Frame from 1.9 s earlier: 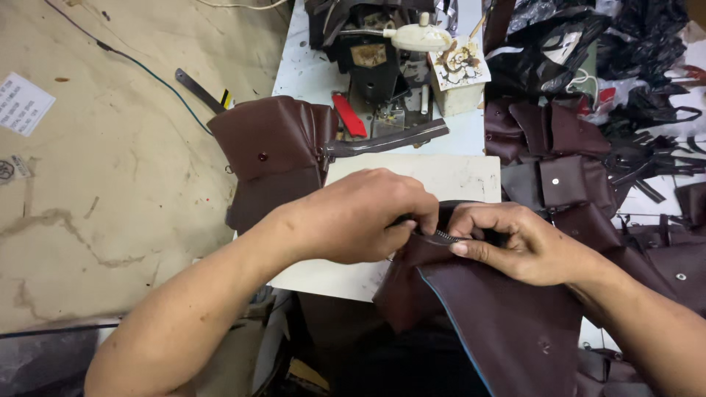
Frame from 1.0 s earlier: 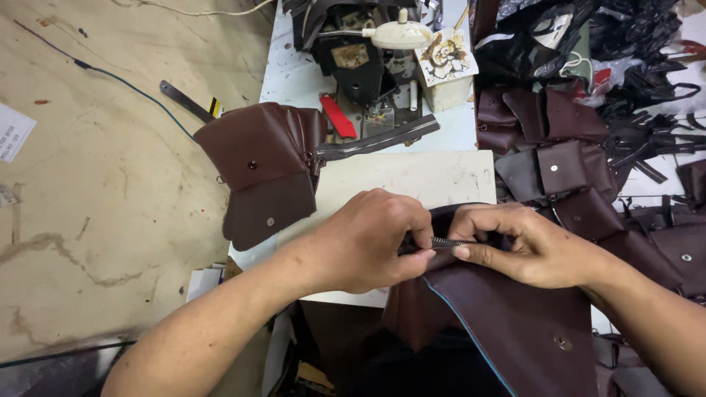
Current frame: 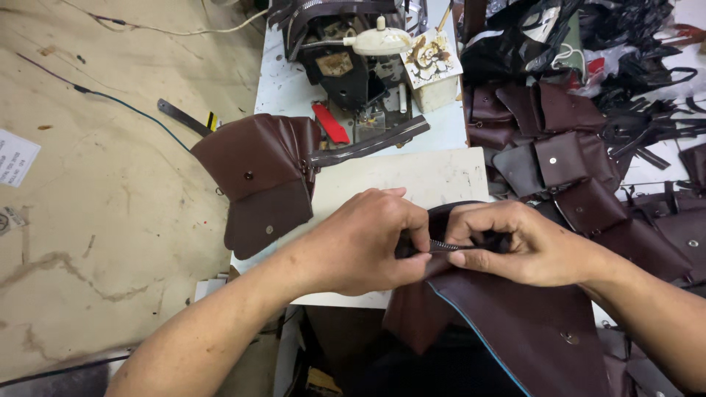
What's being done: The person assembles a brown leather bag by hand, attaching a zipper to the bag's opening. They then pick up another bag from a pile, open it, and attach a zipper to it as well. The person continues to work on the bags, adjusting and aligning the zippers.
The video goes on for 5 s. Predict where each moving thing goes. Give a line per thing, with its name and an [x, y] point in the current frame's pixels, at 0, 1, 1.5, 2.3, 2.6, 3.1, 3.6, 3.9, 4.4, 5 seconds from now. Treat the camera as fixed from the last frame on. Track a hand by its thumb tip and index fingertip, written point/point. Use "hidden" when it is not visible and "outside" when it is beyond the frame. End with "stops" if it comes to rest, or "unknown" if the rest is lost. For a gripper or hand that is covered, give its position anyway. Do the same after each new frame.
brown leather flap bag with zipper: [491, 303] [492, 309] [500, 310] [499, 310] [501, 311] [494, 313] [489, 317] [446, 315] [392, 307] [386, 305]
left hand: [441, 268]/[421, 268] [415, 239]/[440, 239] [427, 257]/[430, 269] [427, 281]/[429, 260] [425, 278]/[431, 256] [423, 276]/[428, 252] [418, 293]/[413, 286] [374, 290]/[369, 295] [322, 264]/[322, 268] [318, 274]/[317, 273]
right hand: [451, 266]/[462, 272] [455, 265]/[469, 276] [455, 267]/[456, 277] [454, 270]/[448, 283] [455, 275]/[438, 277] [455, 282]/[433, 274] [432, 287]/[434, 285] [437, 290]/[439, 279] [456, 271]/[458, 256] [444, 268]/[441, 262]

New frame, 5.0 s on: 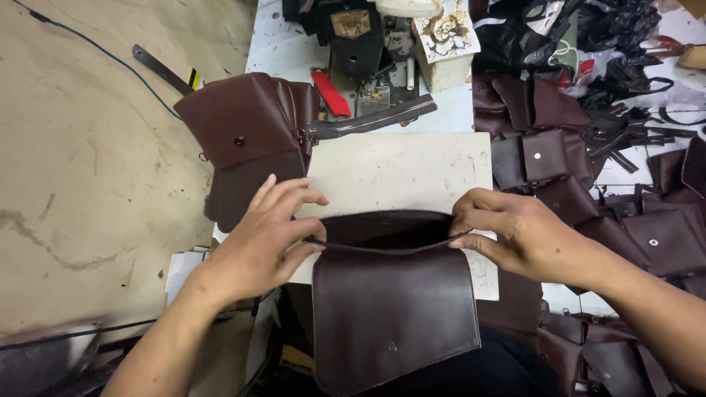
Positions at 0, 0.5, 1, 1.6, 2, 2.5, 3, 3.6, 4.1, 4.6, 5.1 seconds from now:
brown leather flap bag with zipper: [394, 289] [407, 291] [396, 281] [402, 289] [398, 298] [403, 292] [411, 287] [402, 279] [408, 219] [400, 227] [400, 228]
left hand: [321, 253]/[320, 252] [440, 253]/[432, 252] [393, 261]/[384, 253] [349, 263]/[327, 258] [343, 257]/[338, 250] [344, 250]/[339, 248] [344, 243]/[328, 245] [342, 272]/[338, 273] [369, 283]/[360, 261] [357, 209]/[327, 194] [365, 215]/[327, 174]
right hand: [457, 254]/[453, 247] [452, 247]/[462, 242] [470, 252]/[471, 243] [474, 261]/[476, 249] [375, 239]/[382, 235] [398, 228]/[403, 229] [458, 223]/[474, 219] [494, 299]/[455, 246] [521, 215]/[459, 203] [446, 215]/[458, 180] [458, 177]/[451, 167]

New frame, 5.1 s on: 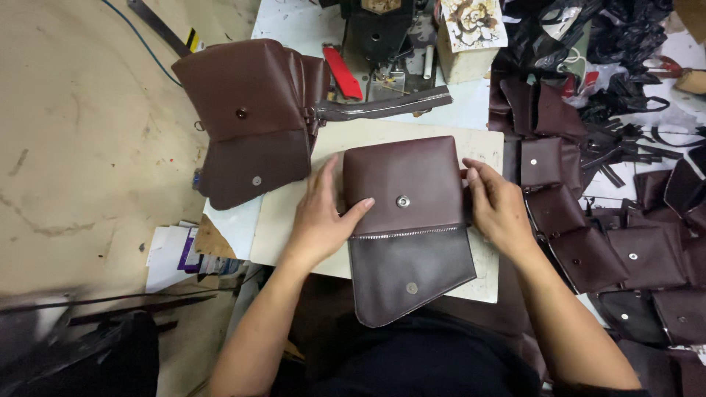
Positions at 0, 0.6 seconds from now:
left hand: [373, 207]/[336, 160] [425, 255]/[419, 207]
right hand: [472, 177]/[464, 166] [445, 193]/[456, 167]

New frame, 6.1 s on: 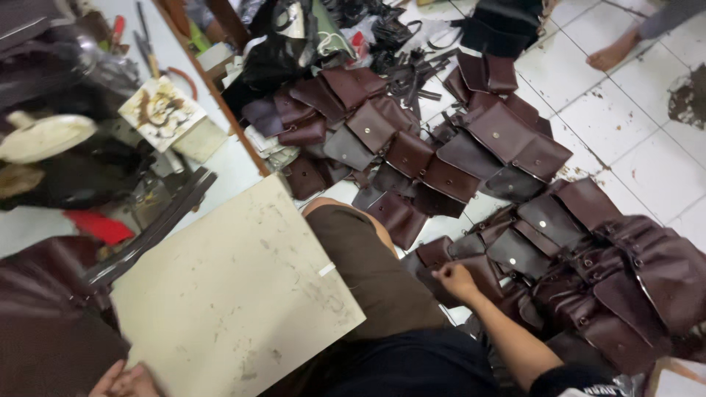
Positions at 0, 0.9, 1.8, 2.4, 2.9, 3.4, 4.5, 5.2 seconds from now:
brown leather flap bag: [46, 320] [46, 320] [35, 325] outside [233, 325] [233, 314] [228, 282] [210, 292]
left hand: [144, 380]/[127, 365] [114, 390]/[96, 387] [78, 385]/outside outside outside outside/[154, 383] outside/[171, 354] outside
right hand: [431, 277]/[438, 284] [243, 283]/[263, 280] [245, 278]/[260, 275] [219, 354]/[187, 334] [259, 365]/[231, 349] outside/[250, 390] outside/[245, 392] outside

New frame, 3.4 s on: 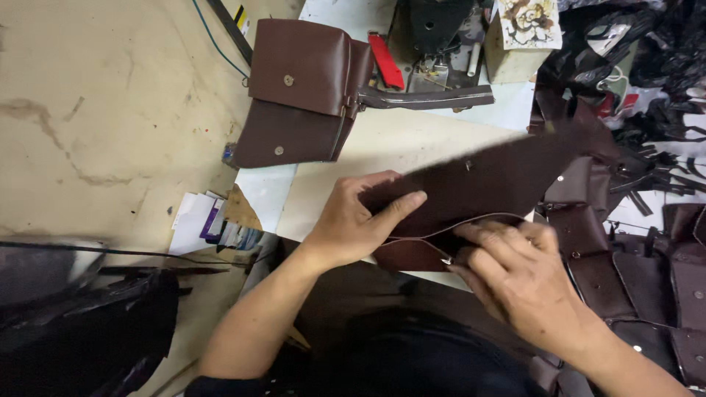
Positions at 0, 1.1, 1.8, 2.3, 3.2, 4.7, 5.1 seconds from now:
brown leather flap bag: [469, 204] [463, 182] [458, 176] [456, 173] [431, 195] [424, 197] [426, 198]
left hand: [423, 202]/[413, 195] [351, 208]/[372, 190] [371, 215]/[390, 222] [370, 224]/[385, 217] [368, 204]/[364, 180] [351, 198]/[353, 197] [340, 201]/[340, 194]
right hand: [455, 268]/[466, 264] [440, 288]/[441, 262] [410, 283]/[400, 240] [407, 284]/[400, 242] [487, 208]/[496, 179] [491, 204]/[482, 202] [489, 204]/[484, 202]

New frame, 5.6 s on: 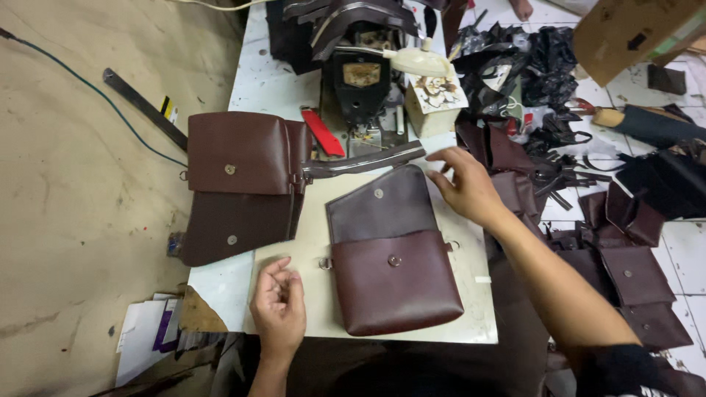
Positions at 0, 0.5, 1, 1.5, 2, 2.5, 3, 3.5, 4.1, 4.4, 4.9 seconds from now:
dark brown zipper strip: [365, 162] [358, 164] [345, 189] [377, 206] [406, 202] [410, 222] [404, 207] [408, 213] [409, 216] [413, 224] [419, 243]
left hand: [294, 280]/[291, 267] [299, 279]/[293, 268] [404, 254]/[398, 235] [414, 245]/[405, 250] [426, 263]/[408, 230] [431, 278]/[399, 227] [432, 268]/[403, 238] [438, 275]/[408, 245] [437, 275]/[408, 247] [438, 273]/[411, 249] [451, 314]/[446, 295]
right hand: [431, 178]/[428, 169] [416, 159]/[406, 155] [404, 214]/[406, 209] [434, 271]/[434, 269] [438, 272]/[438, 276] [435, 278]/[433, 277] [438, 272]/[442, 278] [448, 276]/[443, 281] [451, 280]/[448, 286] [451, 292]/[454, 302] [450, 293]/[455, 308]

